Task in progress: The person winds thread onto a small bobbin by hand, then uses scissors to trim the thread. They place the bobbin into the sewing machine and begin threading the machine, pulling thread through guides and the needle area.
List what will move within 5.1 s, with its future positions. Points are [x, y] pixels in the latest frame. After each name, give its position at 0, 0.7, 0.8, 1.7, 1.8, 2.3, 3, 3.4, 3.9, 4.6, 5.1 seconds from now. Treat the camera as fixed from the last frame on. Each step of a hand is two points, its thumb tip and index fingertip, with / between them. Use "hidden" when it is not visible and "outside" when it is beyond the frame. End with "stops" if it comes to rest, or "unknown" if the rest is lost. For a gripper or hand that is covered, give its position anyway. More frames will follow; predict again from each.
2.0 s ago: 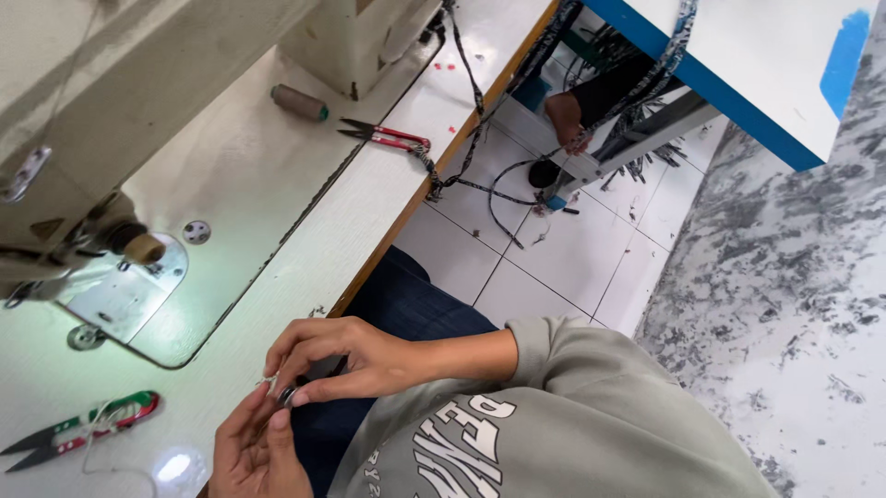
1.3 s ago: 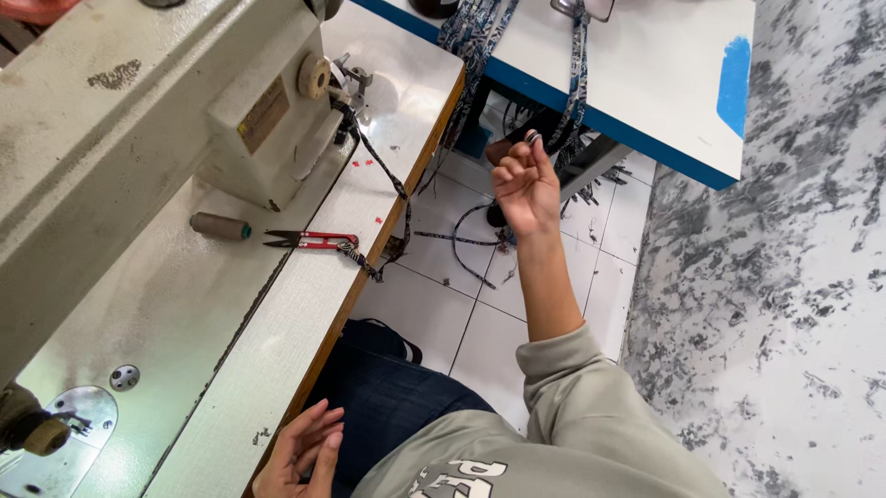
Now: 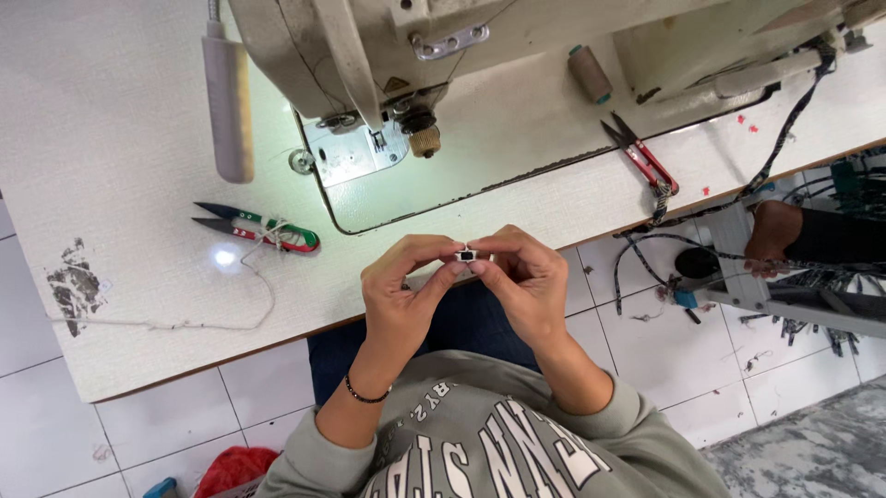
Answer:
metal bobbin with black thread: [467, 256] [465, 251] [463, 248] [448, 241] [446, 239] [437, 237] [437, 230] [405, 226] [269, 273] [251, 278] [264, 267]
green and red thread snips: [263, 230] [263, 230] [263, 230] [263, 230] [263, 230] [263, 230] [263, 230] [263, 230] [239, 187] [311, 270] [318, 266]
left hand: [459, 262]/[456, 246] [454, 256]/[454, 238] [454, 256]/[453, 239] [443, 247]/[442, 236] [442, 246]/[441, 235] [433, 244]/[432, 230] [431, 239]/[431, 227] [399, 234]/[406, 221] [261, 281]/[255, 268] [243, 285]/[227, 277] [257, 278]/[242, 266]
right hand: [472, 262]/[476, 246] [469, 256]/[475, 241] [468, 255]/[480, 243] [472, 242]/[473, 235] [472, 242]/[473, 235] [501, 216]/[502, 204] [635, 159]/[639, 143] [494, 193]/[482, 176] [262, 210]/[250, 196] [307, 285]/[337, 298] [295, 290]/[328, 280]

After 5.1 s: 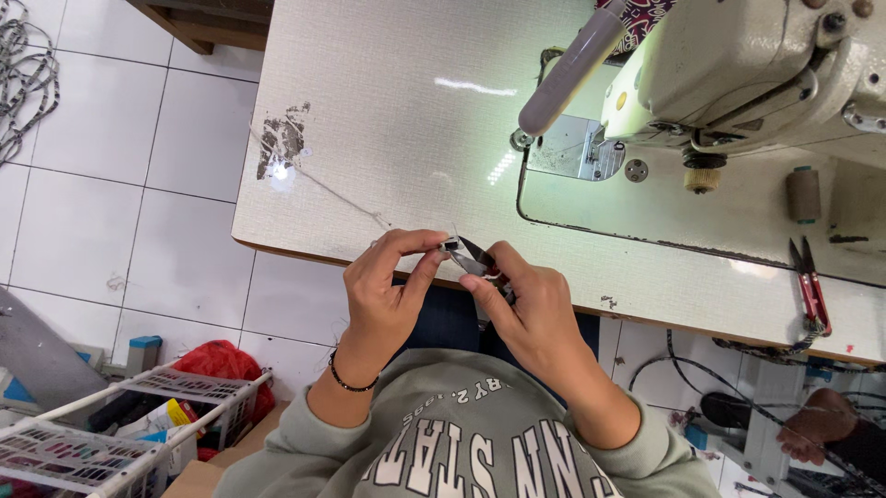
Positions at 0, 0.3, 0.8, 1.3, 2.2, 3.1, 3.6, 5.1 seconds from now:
metal bobbin with black thread: [451, 245] [452, 243] [464, 243] [463, 242] [503, 264] [586, 270] [603, 271] [587, 262]
green and red thread snips: [482, 264] [484, 266] [497, 262] [498, 259] [497, 186] stops
metal bobbin case: [521, 140] [521, 140] [521, 140] [521, 140] [521, 140] [521, 140] [521, 140] [572, 241]
left hand: [439, 250]/[436, 234] [442, 249]/[439, 233] [456, 250]/[452, 236] [453, 252]/[450, 236] [487, 275]/[492, 261] [556, 296]/[554, 277] [578, 312]/[574, 306] [555, 252]/[566, 234]
right hand: [465, 278]/[487, 282] [470, 281]/[495, 283] [476, 269]/[504, 272] [484, 263]/[510, 273] [512, 269]/[509, 256] [602, 274]/[583, 267] [619, 273]/[599, 267] [589, 272]/[593, 265]

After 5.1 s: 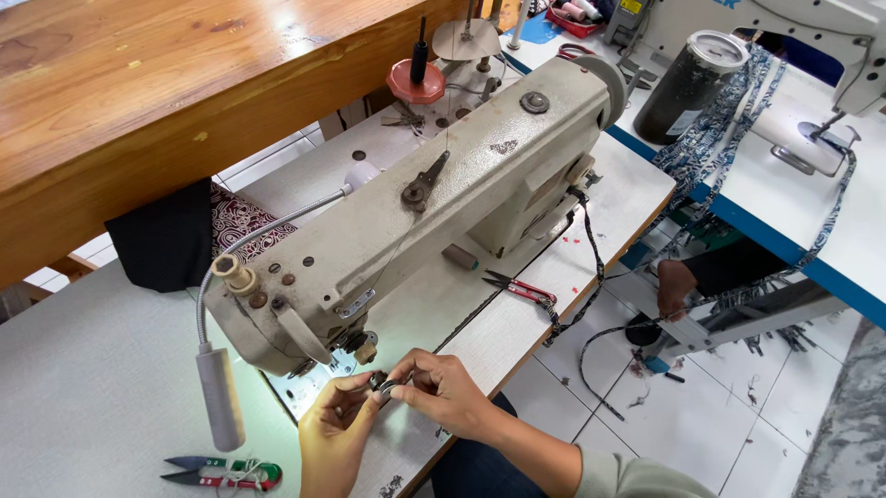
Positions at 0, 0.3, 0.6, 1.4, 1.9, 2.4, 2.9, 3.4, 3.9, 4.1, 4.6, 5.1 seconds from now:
metal bobbin with black thread: [389, 387] [389, 384] [390, 381] [391, 378] [391, 383] [391, 386] [397, 384] [474, 314] [520, 285] [497, 293] [636, 181] hidden
metal bobbin case: [377, 380] [380, 378] [384, 373] [384, 371] [385, 375] [380, 379] [381, 384] [372, 397] [365, 396] [376, 397] [378, 405] [377, 410]
left hand: [376, 399]/[372, 379] [377, 398]/[372, 379] [378, 389]/[375, 368] [376, 381]/[377, 366] [377, 385]/[379, 369] [373, 391]/[375, 374] [374, 394]/[375, 375] [367, 409]/[370, 385] [355, 407]/[360, 387] [362, 407]/[373, 389] [358, 410]/[375, 393] [362, 414]/[378, 397]
right hand: [395, 393]/[396, 384] [396, 391]/[394, 382] [397, 387]/[399, 379] [397, 385]/[397, 377] [397, 389]/[399, 380] [397, 394]/[401, 384] [401, 389]/[405, 379] [482, 316]/[486, 311] [522, 283]/[527, 283] [501, 293]/[505, 288] [637, 173]/[640, 170] [587, 150]/[589, 143]

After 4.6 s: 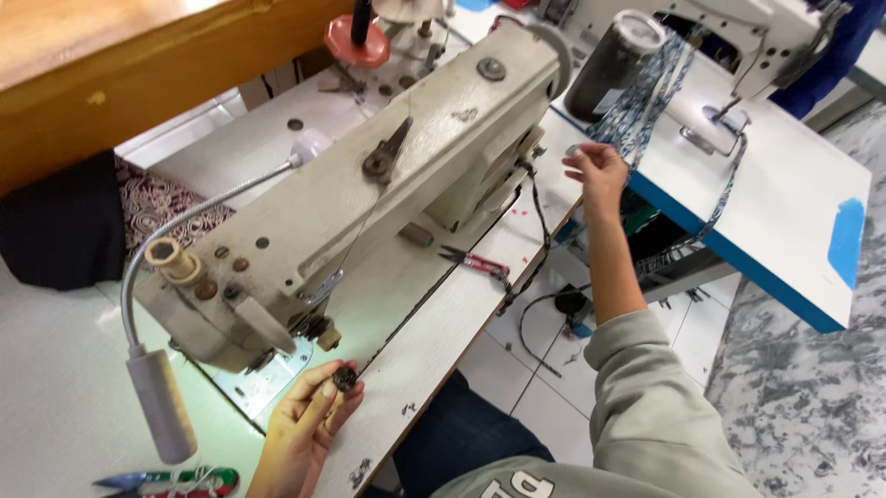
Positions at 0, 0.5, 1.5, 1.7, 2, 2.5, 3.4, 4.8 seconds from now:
metal bobbin case: [345, 378] [341, 384] [341, 377] [345, 370] [360, 361] hidden hidden [404, 275]
left hand: [325, 384]/[340, 366] [329, 388]/[343, 371] [328, 381]/[342, 363] [329, 373]/[343, 354] [336, 367]/[346, 345] [379, 375]/[387, 355] [386, 454]/[396, 457] [379, 443]/[406, 408]
right hand: [575, 143]/[577, 141] [530, 122]/[532, 115] [560, 192]/[566, 171] [470, 265]/[467, 260] [369, 376]/[347, 336] [392, 244]/[395, 234] [294, 360]/[275, 336] [432, 38]/outside

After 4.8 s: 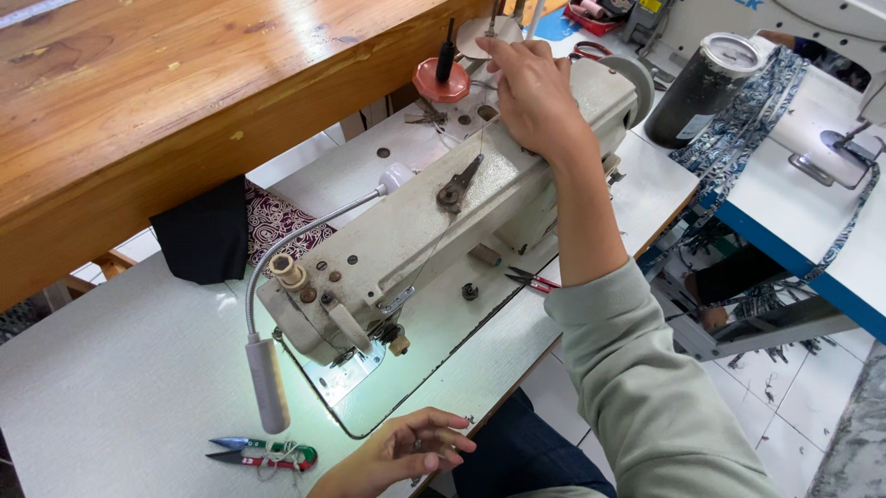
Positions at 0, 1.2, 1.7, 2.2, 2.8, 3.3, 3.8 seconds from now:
brown thread spool: [485, 255] [485, 255] [485, 255] [499, 281] [709, 158] [673, 131] [656, 142]
left hand: [434, 458]/[461, 428] [441, 465]/[465, 432] [442, 473]/[464, 435] [437, 479]/[459, 437] [476, 471]/[485, 415] [461, 425]/[498, 367] [456, 430]/[489, 381]
right hand: [508, 79]/[482, 42] [499, 87]/[479, 76] [581, 210]/[569, 214] [506, 291]/[486, 269] [698, 171]/[714, 137] [668, 138]/[676, 114] [648, 142]/[655, 120]

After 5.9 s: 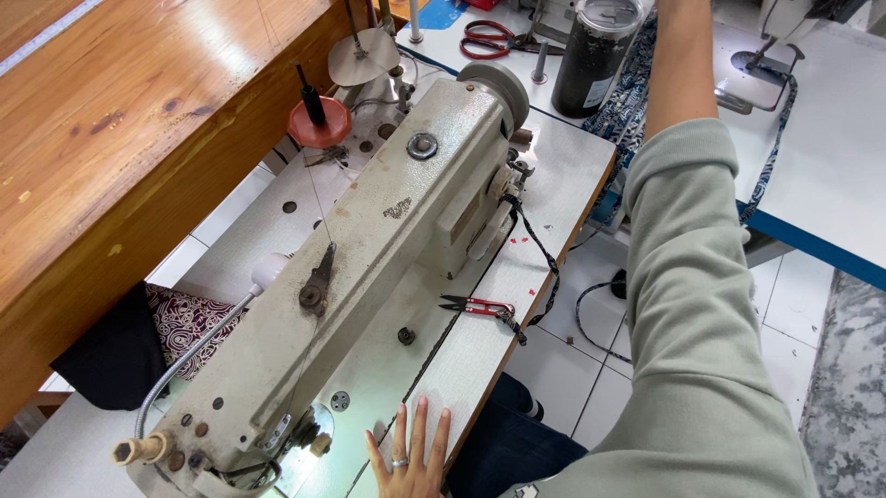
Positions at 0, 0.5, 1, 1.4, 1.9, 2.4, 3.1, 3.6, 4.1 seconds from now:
metal bobbin case: [406, 335] [406, 335] [406, 335] [406, 335] [406, 335] [406, 335] [406, 335] [405, 370] hidden
metal bobbin with blue thread: hidden hidden outside [500, 230] [478, 260] [471, 269] [404, 335] [390, 373] [374, 413]
left hand: [447, 451]/[443, 411] [442, 444]/[445, 410] [442, 440]/[446, 407] [441, 455]/[445, 410] [431, 468]/[447, 406] [427, 484]/[449, 409] [448, 477]/[425, 413] [386, 438]/[354, 396] [381, 430]/[366, 395]

